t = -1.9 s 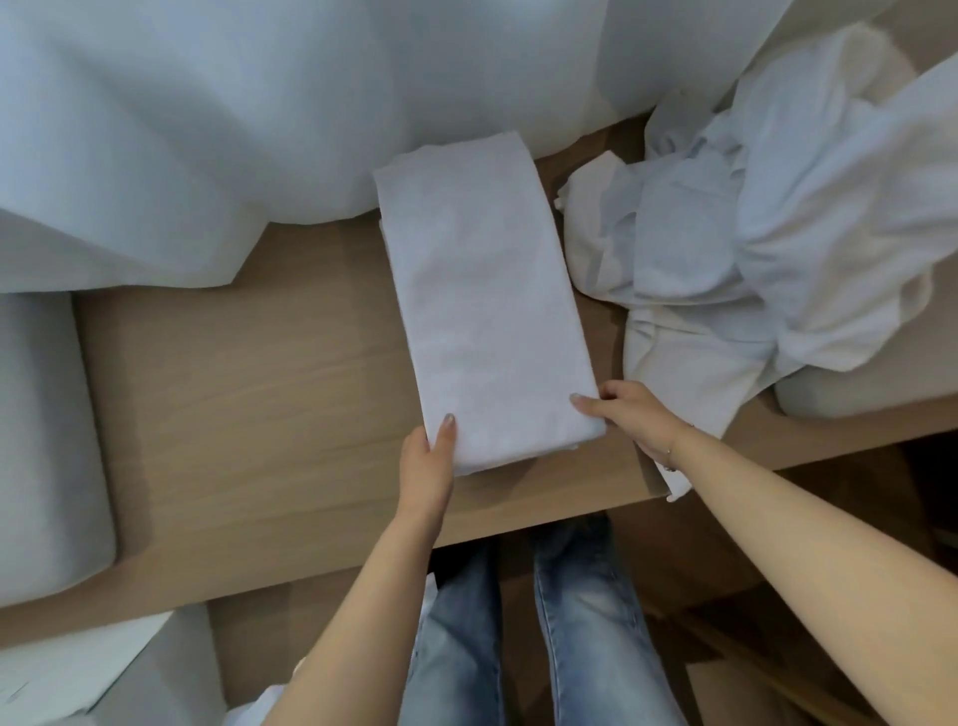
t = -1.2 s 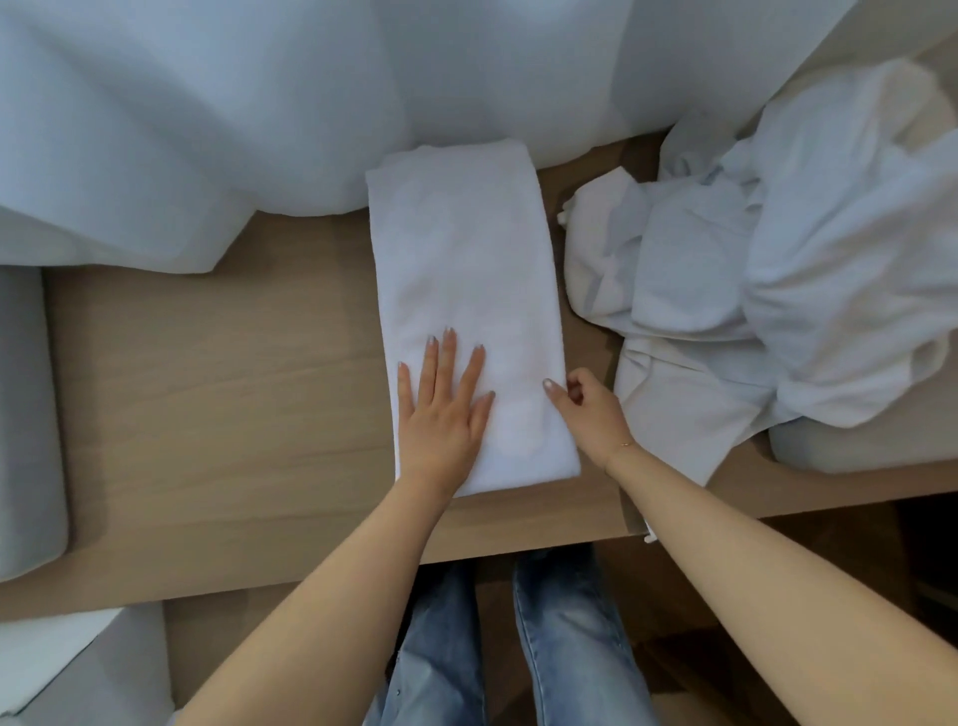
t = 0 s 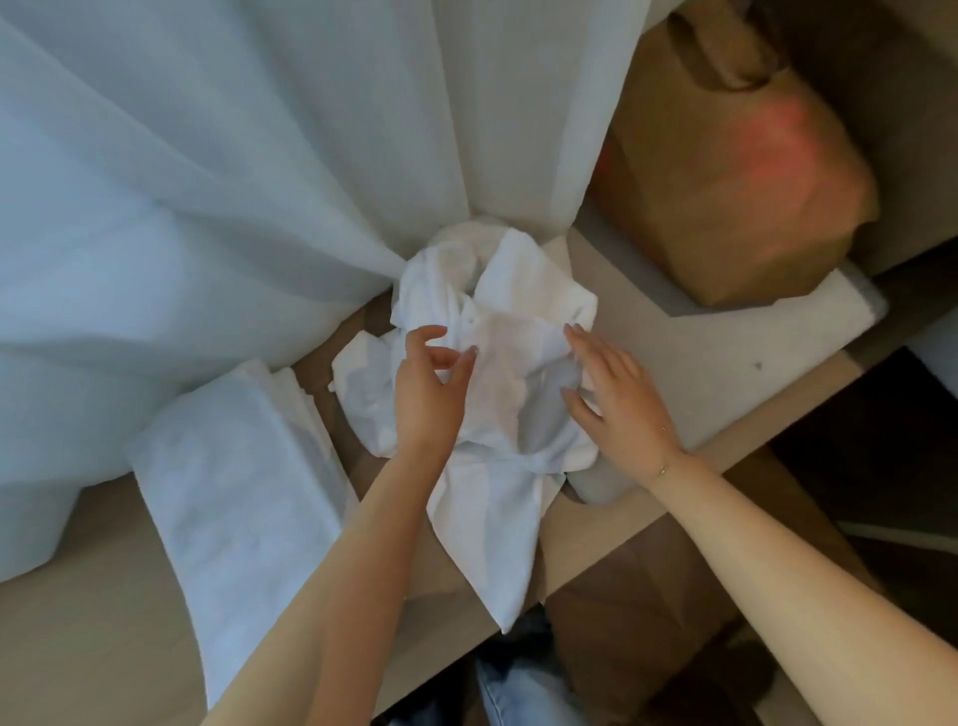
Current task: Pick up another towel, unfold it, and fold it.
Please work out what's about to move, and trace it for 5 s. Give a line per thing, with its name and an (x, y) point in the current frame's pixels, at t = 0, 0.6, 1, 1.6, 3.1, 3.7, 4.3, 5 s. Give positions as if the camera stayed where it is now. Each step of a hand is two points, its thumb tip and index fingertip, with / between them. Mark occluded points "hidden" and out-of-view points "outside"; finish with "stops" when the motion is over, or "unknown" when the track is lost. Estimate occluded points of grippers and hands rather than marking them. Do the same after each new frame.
white hand towel: (509, 374) (415, 430) (315, 564) hidden hidden hidden hidden outside
left hand: (471, 347)/(447, 332) (294, 394)/(325, 408) outside unknown
right hand: (563, 388)/(569, 327) (501, 395)/(502, 397) (469, 548)/(456, 505) unknown

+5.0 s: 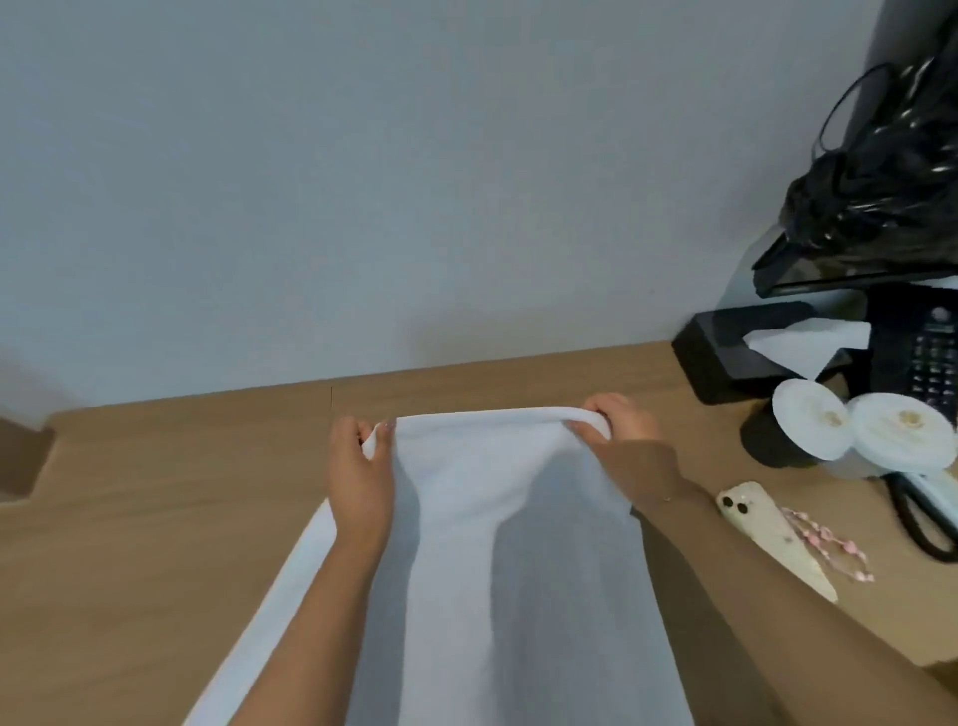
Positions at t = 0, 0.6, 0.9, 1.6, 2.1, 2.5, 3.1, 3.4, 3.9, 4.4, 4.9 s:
white hand towel: (486, 584) (480, 509) (482, 538) (469, 630) (469, 630) (469, 630) (411, 620) (403, 591) (399, 674) (399, 661) (434, 695)
left hand: (381, 422)/(368, 449) (414, 386)/(401, 402) (423, 392)/(410, 384) (545, 572)/(534, 518) (524, 611)/(523, 579) outside (201, 701)/(207, 712) (129, 693)/(145, 662) outside outside outside
right hand: (571, 418)/(579, 425) (538, 388)/(550, 399) (552, 387)/(554, 391) (578, 538)/(572, 490) (600, 558)/(595, 508) (410, 723)/(387, 691) (298, 687)/(286, 646) (266, 601)/(300, 595) (229, 701)/(214, 659) (293, 648)/(307, 643) (323, 659)/(299, 667)

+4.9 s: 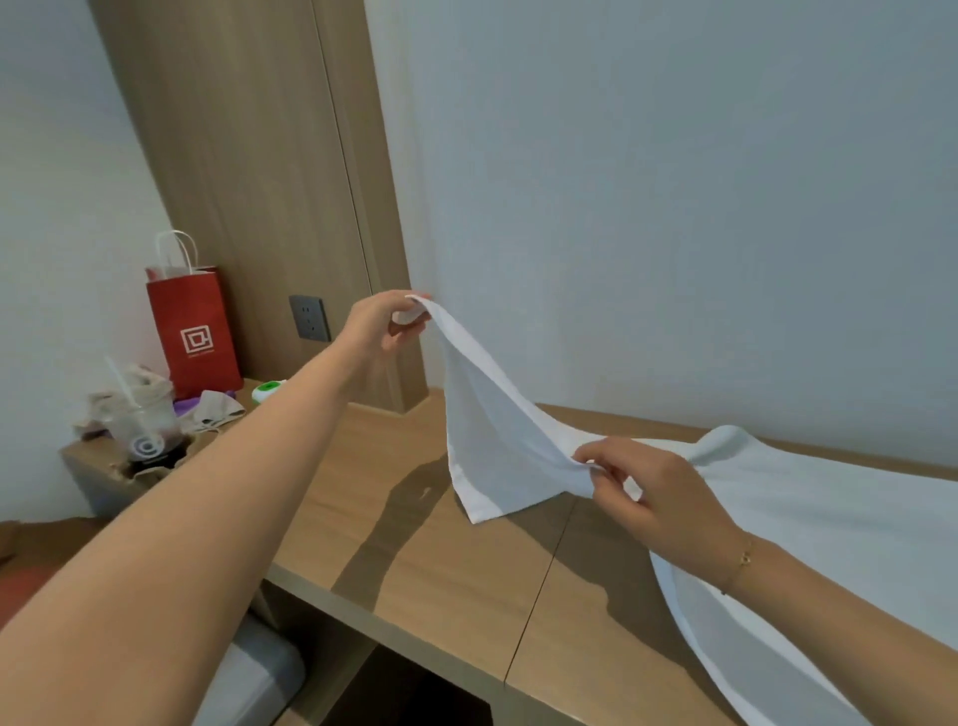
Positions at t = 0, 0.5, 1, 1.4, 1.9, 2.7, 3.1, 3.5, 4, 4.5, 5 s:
white hand towel: (704, 501) (621, 543) (609, 568) (609, 568) (566, 527) (565, 538) (570, 550) (577, 537) (586, 540) (628, 556) (628, 556)
left hand: (411, 316)/(431, 307) (344, 546)/(351, 547) (439, 549)/(429, 509) (405, 530)/(397, 519) (387, 467)/(367, 476) (403, 451)/(402, 475) (406, 469)/(409, 476) (412, 467)/(396, 443) (425, 484)/(411, 454) (387, 481)/(373, 459) (517, 535)/(513, 496)
right hand: (592, 474)/(574, 466) (527, 597)/(512, 599) (577, 599)/(568, 542) (575, 606)/(569, 557) (483, 437)/(496, 426) (480, 492)/(482, 493) (467, 456)/(493, 459) (472, 397)/(483, 389) (484, 417)/(486, 402) (481, 500)/(493, 463) (580, 550)/(594, 505)

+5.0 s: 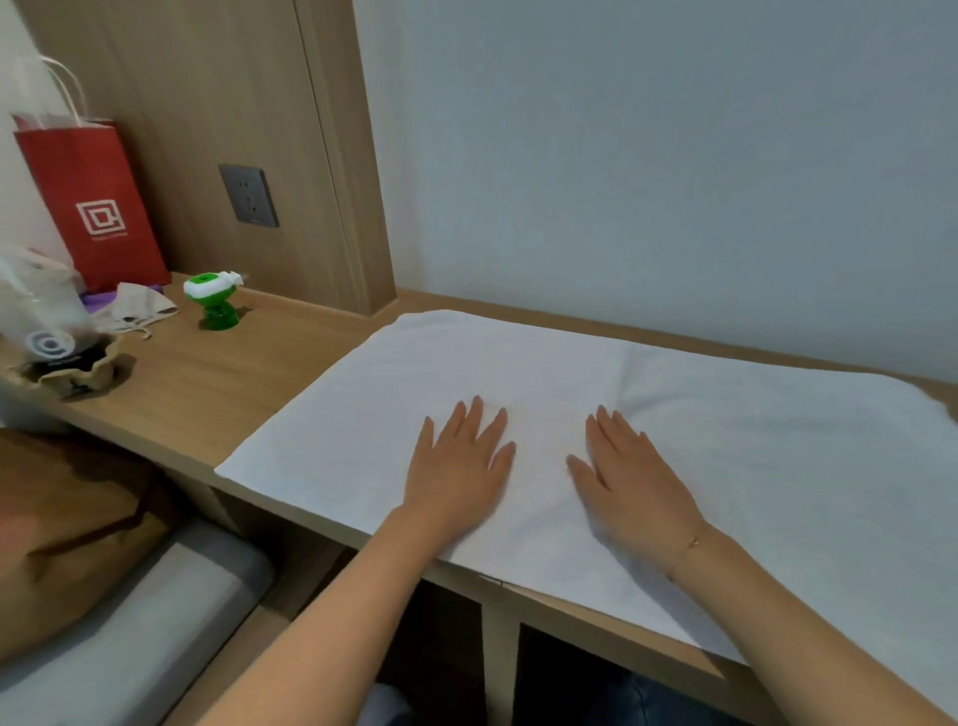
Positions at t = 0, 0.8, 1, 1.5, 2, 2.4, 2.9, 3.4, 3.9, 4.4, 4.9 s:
left hand: (504, 441)/(497, 401) (467, 421)/(458, 385) (638, 439)/(628, 397) (673, 481)/(662, 434) (620, 345)/(607, 332) (603, 360)/(585, 334) (704, 385)/(690, 357) (812, 448)/(792, 405) (797, 451)/(781, 405) (572, 361)/(561, 334) (472, 336)/(463, 317)
right hand: (574, 455)/(586, 410) (726, 510)/(740, 451) (725, 501)/(739, 448) (924, 549)/(954, 495) (689, 372)/(688, 344) (764, 393)/(780, 363) (844, 408)/(863, 380) (896, 511)/(885, 453) outside (668, 394)/(671, 360) (567, 364)/(577, 336)

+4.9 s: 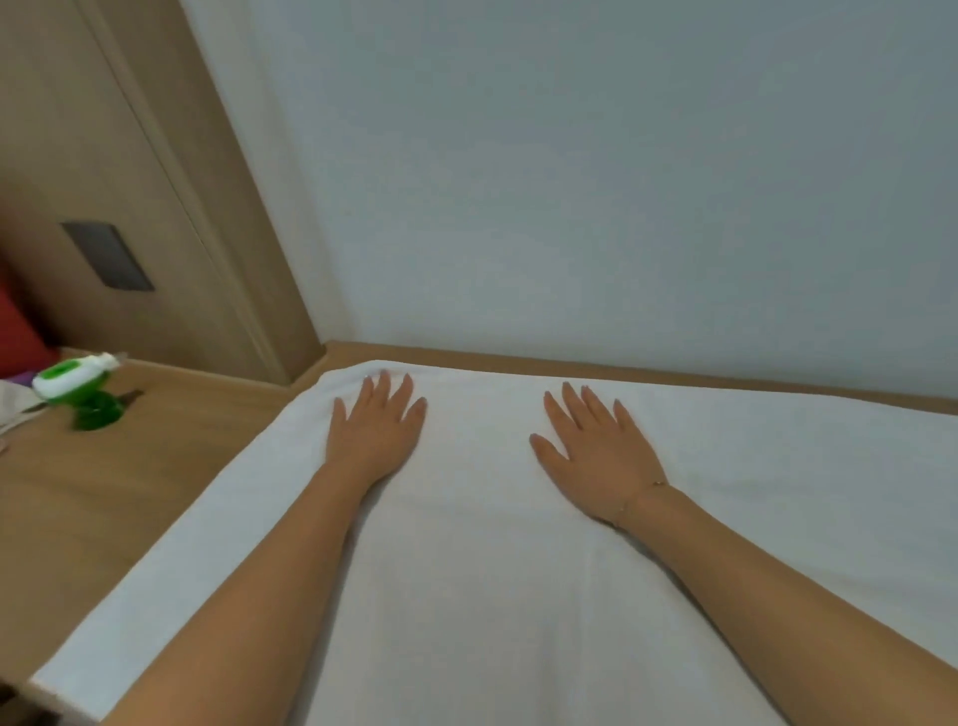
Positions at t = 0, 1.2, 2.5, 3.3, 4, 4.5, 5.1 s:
white hand towel: (569, 539) (569, 539) (569, 539) (569, 539) (698, 492) (694, 507) (700, 494)
left hand: (416, 402)/(405, 374) (357, 500)/(352, 454) outside/(610, 634) outside (865, 382)/(765, 406) (755, 419)/(718, 419) (752, 403)/(701, 406)
right hand: (537, 436)/(548, 390) (431, 508)/(436, 451) outside outside outside outside outside

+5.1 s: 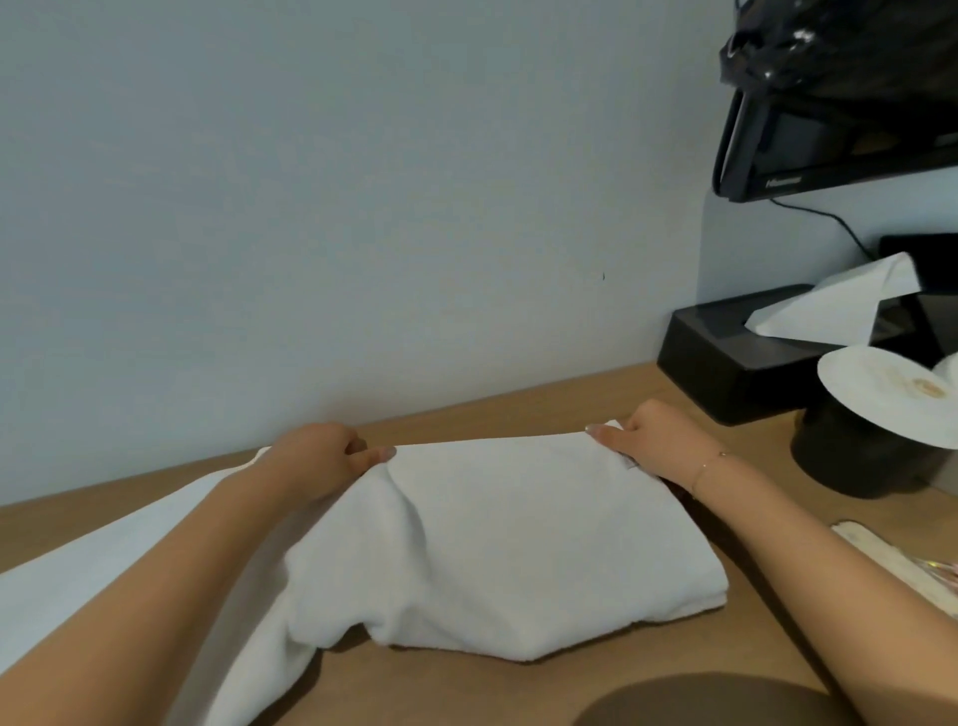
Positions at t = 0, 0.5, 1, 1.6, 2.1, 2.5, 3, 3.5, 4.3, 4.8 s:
white hand towel: (382, 546) (327, 567) (327, 567) (266, 572) (162, 650) (203, 603) (166, 632) (157, 624) (217, 646) (217, 646)
left hand: (389, 445)/(338, 468) (251, 496)/(248, 482) outside outside outside outside outside outside outside outside
right hand: (588, 425)/(639, 454) (546, 424)/(572, 411) outside outside outside outside outside outside outside (454, 567)/(458, 495)

